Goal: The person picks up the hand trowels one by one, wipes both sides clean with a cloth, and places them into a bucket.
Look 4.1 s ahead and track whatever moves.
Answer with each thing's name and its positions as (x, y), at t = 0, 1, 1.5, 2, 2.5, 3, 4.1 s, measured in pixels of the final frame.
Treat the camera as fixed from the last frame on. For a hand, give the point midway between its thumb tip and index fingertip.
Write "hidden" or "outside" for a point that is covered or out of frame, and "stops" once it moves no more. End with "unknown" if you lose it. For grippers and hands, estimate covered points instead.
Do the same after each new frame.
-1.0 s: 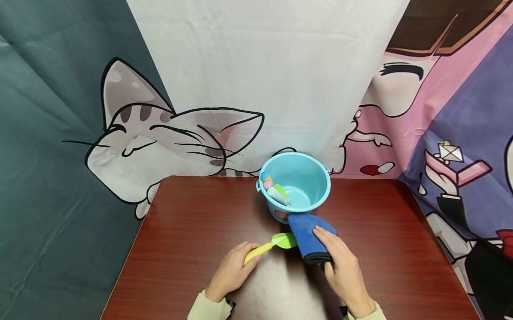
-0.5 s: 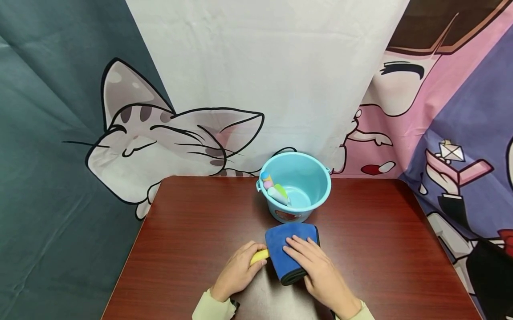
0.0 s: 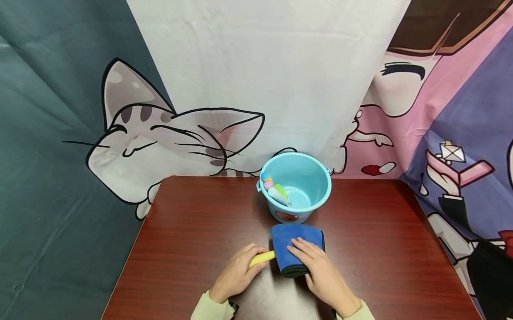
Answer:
green trowel with yellow handle: (272, 254) (273, 251) (273, 252) (273, 250) (264, 232) (277, 194) (290, 201)
folded blue cloth: (297, 248) (307, 239) (299, 248) (305, 243) (337, 237) (356, 216) (371, 231)
left hand: (267, 260) (263, 260) (268, 258) (261, 259) (244, 244) (261, 203) (286, 200)
right hand: (298, 261) (318, 246) (302, 259) (314, 253) (348, 239) (371, 214) (390, 242)

